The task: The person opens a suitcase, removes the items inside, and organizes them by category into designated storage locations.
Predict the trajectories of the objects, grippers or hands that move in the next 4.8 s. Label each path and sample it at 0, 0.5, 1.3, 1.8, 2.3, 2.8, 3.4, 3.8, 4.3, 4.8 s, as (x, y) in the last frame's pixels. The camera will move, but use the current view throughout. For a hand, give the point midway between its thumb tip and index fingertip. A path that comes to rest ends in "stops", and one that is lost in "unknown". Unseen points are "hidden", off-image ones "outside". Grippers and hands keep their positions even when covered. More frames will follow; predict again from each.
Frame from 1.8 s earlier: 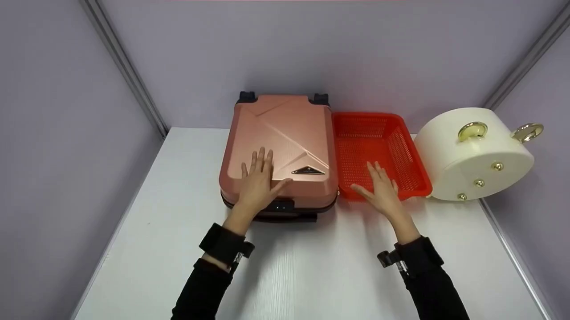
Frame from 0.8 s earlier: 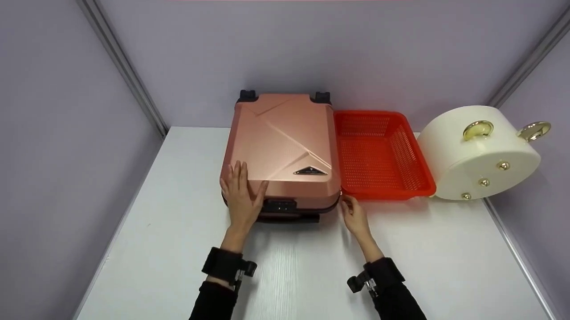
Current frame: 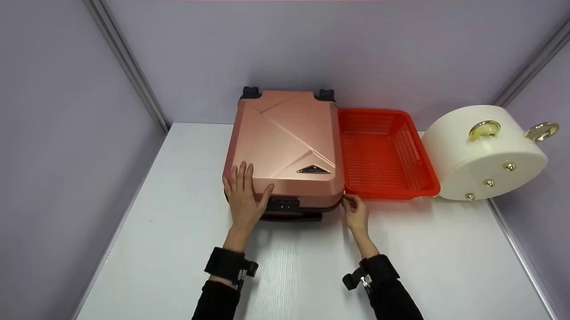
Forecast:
right hand: (342, 198) (347, 200) (343, 213) (334, 221) (321, 224) (304, 222) (292, 222) (294, 217) (304, 178) (290, 171)

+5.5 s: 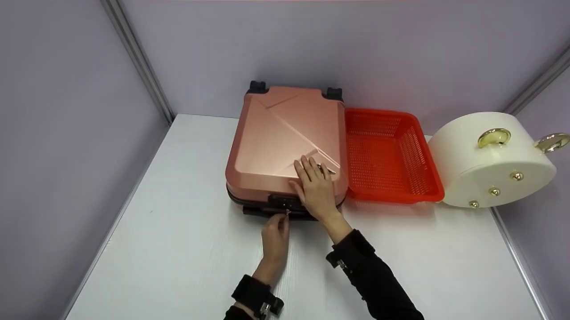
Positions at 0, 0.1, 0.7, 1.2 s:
left hand: (286, 218) (285, 218) (261, 216) (236, 212)

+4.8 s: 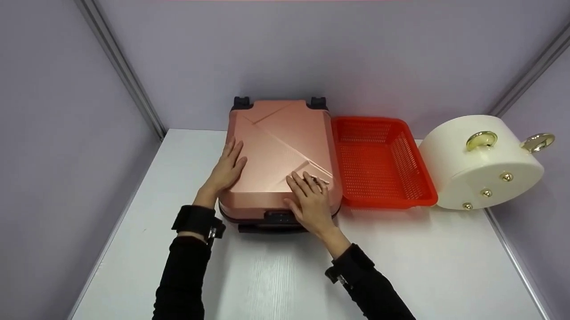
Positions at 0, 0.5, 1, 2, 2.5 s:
rose-gold hard-shell suitcase: (280, 164) (276, 168) (264, 175) (257, 180) (257, 182)
right hand: (284, 189) (287, 193) (291, 190) (281, 197) (249, 234)

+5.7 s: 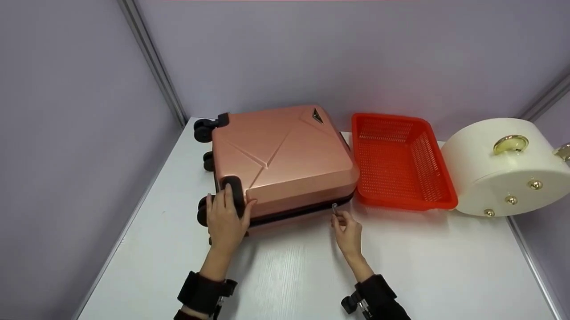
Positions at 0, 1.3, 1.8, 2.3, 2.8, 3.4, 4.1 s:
left hand: (241, 193) (241, 193) (241, 193) (241, 193) (257, 221) (283, 231) (280, 232)
right hand: (332, 216) (315, 228) (291, 237) (279, 238) (291, 212) (300, 173) (299, 174)

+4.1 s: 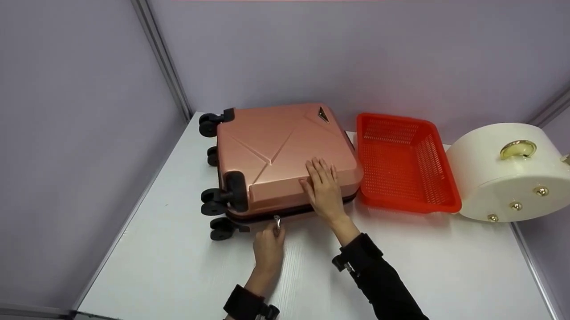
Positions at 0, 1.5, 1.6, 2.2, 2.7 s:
left hand: (282, 229) (226, 229) (221, 225) (207, 217) (202, 199)

